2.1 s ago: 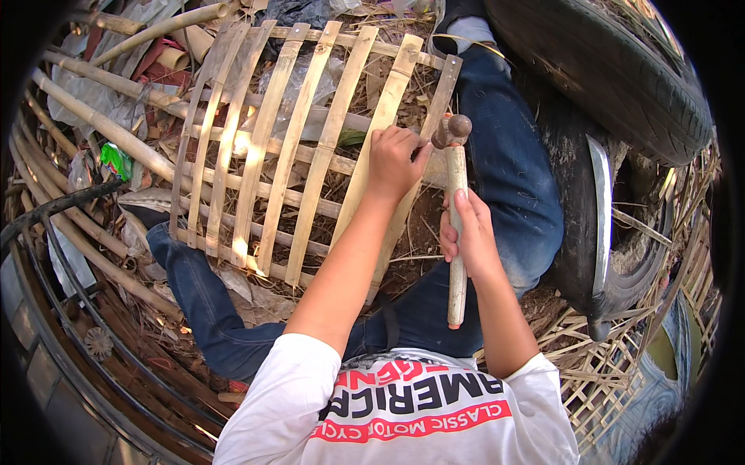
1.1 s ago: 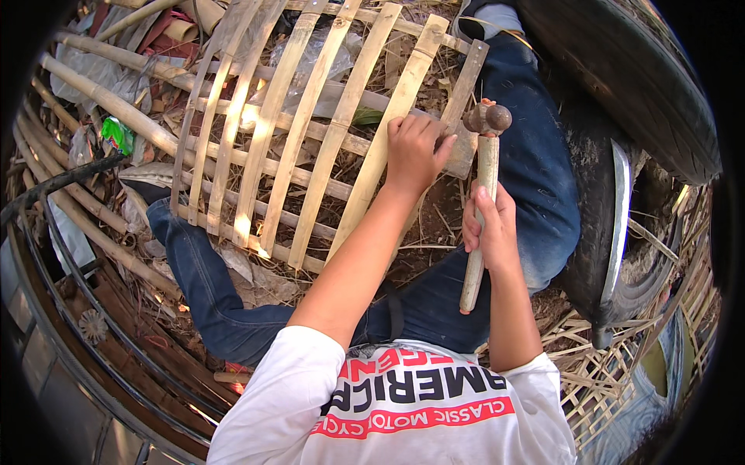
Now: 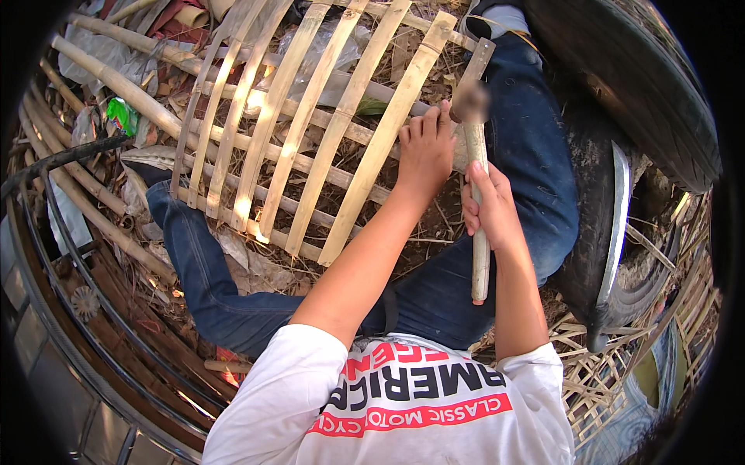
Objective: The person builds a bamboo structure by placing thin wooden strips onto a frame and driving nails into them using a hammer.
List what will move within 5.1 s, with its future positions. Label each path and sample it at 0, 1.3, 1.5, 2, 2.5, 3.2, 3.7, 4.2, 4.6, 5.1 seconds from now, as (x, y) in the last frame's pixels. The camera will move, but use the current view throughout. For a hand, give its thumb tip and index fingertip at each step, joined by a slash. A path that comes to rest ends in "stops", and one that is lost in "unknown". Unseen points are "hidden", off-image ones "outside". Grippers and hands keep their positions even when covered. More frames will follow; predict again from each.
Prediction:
bamboo lattice frame: (326, 134) (320, 137) (327, 140) (325, 144) (325, 145) (323, 150) (322, 155) (329, 140) (336, 128) (328, 118)
hammer with pale wooden handle: (477, 180) (480, 180) (500, 174) (491, 176) (483, 183) (505, 171) (502, 177) (510, 197) (482, 170) (459, 158)
left hand: (453, 140)/(444, 106) (454, 140)/(445, 107) (458, 141)/(447, 105) (457, 138)/(448, 104) (457, 137)/(448, 104) (460, 139)/(451, 110) (459, 139)/(451, 118) (462, 144)/(444, 103) (381, 105)/(397, 71) (364, 101)/(374, 85)
right hand: (474, 160)/(465, 180) (483, 160)/(471, 181) (496, 161)/(478, 185) (497, 161)/(479, 184) (489, 158)/(475, 182) (496, 158)/(480, 180) (497, 166)/(478, 185) (511, 182)/(491, 197) (465, 160)/(471, 152) (445, 158)/(456, 130)

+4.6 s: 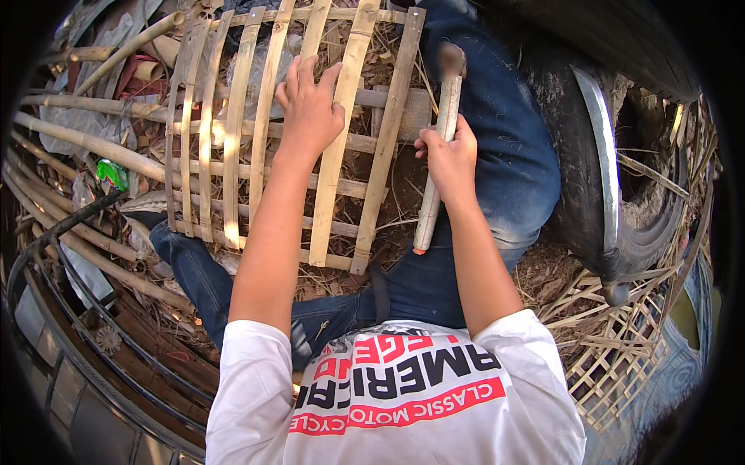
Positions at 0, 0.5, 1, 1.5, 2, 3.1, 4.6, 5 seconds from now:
hammer with pale wooden handle: (442, 137) (419, 132) (425, 132) (434, 136) stops
left hand: (328, 103)/(332, 68) (316, 104)/(320, 86) (321, 104)/(324, 85) (327, 99)/(326, 87) (326, 99)/(323, 90) (331, 101)/(334, 86) (360, 125)/(362, 77) (403, 131)/(391, 90)
right hand: (421, 132)/(426, 123) (402, 136)/(409, 105) (409, 141)/(413, 105) (412, 139)/(418, 109) (415, 145)/(424, 119) (414, 148)/(419, 116) (414, 152)/(418, 126) (418, 149)/(422, 115)

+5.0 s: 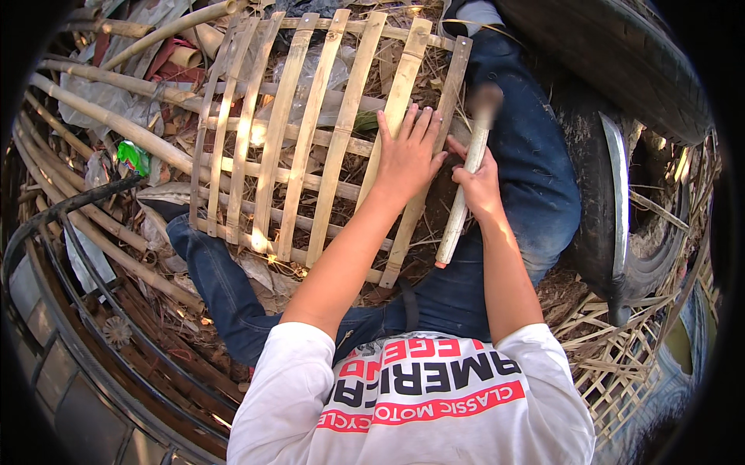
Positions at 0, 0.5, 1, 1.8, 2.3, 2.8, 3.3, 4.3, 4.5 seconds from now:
bamboo lattice frame: (324, 145) (323, 145) (322, 149) (322, 148) (321, 151) (319, 164) (322, 169) (327, 171) (328, 174)
hammer with pale wooden handle: (471, 165) (474, 176) (486, 171) (487, 172) (478, 172) (486, 165) (477, 173) (477, 168) (492, 158)
right hand: (456, 173)/(462, 142) (474, 155)/(465, 180) (483, 150)/(474, 172) (486, 148)/(476, 171) (474, 151)/(468, 176) (480, 146)/(472, 173) (473, 150)/(470, 178) (476, 145)/(469, 168) (483, 140)/(475, 165)

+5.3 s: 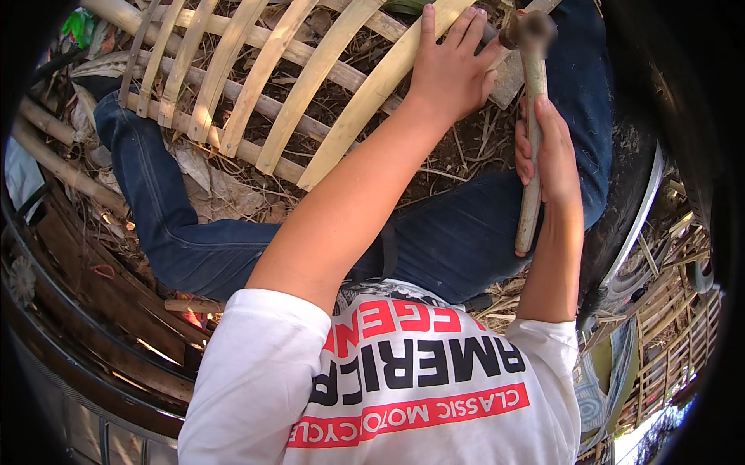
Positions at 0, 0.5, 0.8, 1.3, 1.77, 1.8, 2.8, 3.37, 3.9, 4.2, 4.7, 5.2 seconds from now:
bamboo lattice frame: (317, 60) (314, 60) (313, 70) (319, 69) (317, 58) (316, 58) (314, 63) (311, 69) (314, 68) (317, 67) (313, 77) (312, 82)
hammer with pale wooden handle: (537, 116) (536, 113) (548, 126) (563, 126) (551, 119) (555, 118) (549, 125) (538, 116) (559, 122) (539, 119) (561, 117) (534, 120)
left hand: (489, 71)/(502, 37) (493, 72)/(501, 33) (490, 74)/(498, 34) (492, 74)/(503, 30) (491, 74)/(470, 8) (491, 75)/(470, 8) (482, 60)/outside (485, 67)/(465, 3) unknown
right hand: (552, 93)/(523, 111) (546, 95)/(520, 111) (556, 100)/(528, 117) (571, 106)/(539, 119) (558, 97)/(533, 128) (563, 99)/(536, 129) (554, 93)/(531, 119) (542, 91)/(521, 123) (564, 105)/(534, 131) (548, 96)/(526, 130) (558, 93)/(531, 120) (529, 107)/(516, 135)

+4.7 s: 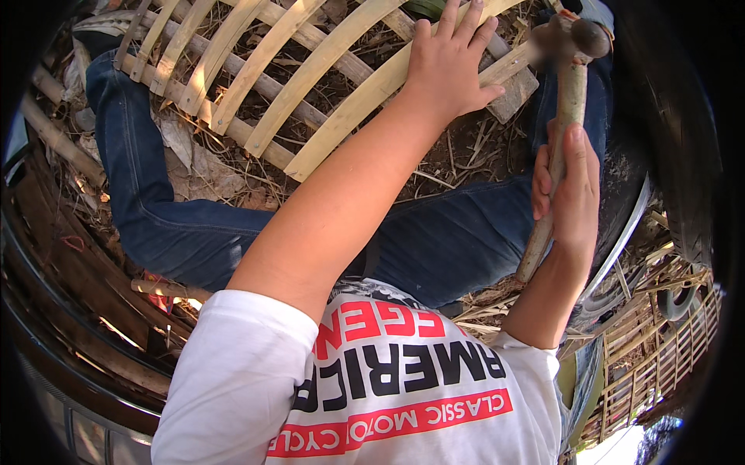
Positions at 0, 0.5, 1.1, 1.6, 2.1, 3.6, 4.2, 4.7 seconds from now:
bamboo lattice frame: (320, 58) (318, 63) (329, 61) (318, 62) (315, 70) (413, 8) hidden outside
hammer with pale wooden handle: (566, 134) (538, 133) (518, 136) (535, 138) (529, 142) (545, 170) stops
left hand: (489, 74)/(484, 10) (498, 77)/(492, 11) (498, 83)/(489, 10) (493, 90)/(483, 3) (491, 100)/(479, 8) (505, 73)/(496, 41) unknown
right hand: (567, 111)/(535, 133) (536, 119)/(517, 145) (514, 121)/(505, 141) (545, 111)/(516, 129) (553, 116)/(520, 129) (556, 152)/(529, 146) (546, 152)/(526, 153) (534, 154)/(530, 158)

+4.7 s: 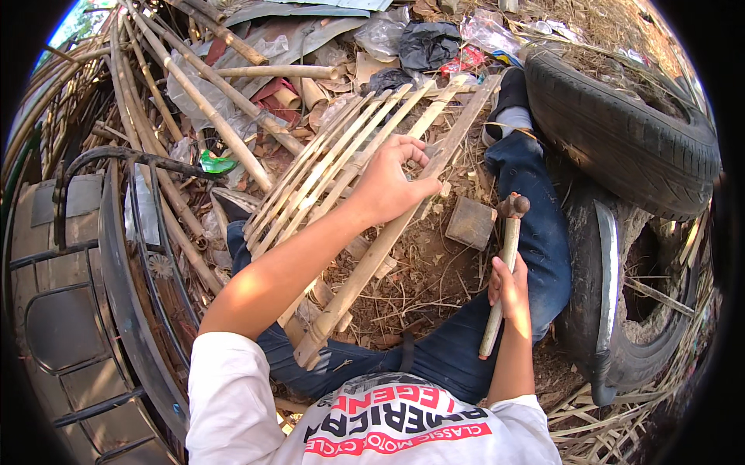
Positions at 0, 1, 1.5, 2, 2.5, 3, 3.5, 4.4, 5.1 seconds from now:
bamboo lattice frame: (355, 192) (373, 211) (375, 210) (340, 206) (289, 212) (258, 182) (222, 145) (267, 98) (328, 142)
hammer with pale wooden handle: (506, 262) (498, 270) (554, 295) (597, 286) (574, 283) (526, 229) (467, 172) (478, 216) (478, 216)
left hand: (433, 186)/(423, 173) (346, 214)/(325, 205) (335, 206)/(315, 202) (305, 190)/(285, 187) (258, 180)/(233, 175) (223, 148)/(202, 122) (194, 134)/(172, 113) (209, 121)/(191, 117) (276, 139)/(280, 135)
right hand: (494, 257)/(499, 261) (485, 271)/(493, 263) (547, 305)/(558, 304) (591, 303)/(605, 294) (570, 295)/(580, 294) (525, 247)/(536, 244) (472, 180)/(482, 172) (528, 110)/(481, 107) (509, 172)/(502, 150)

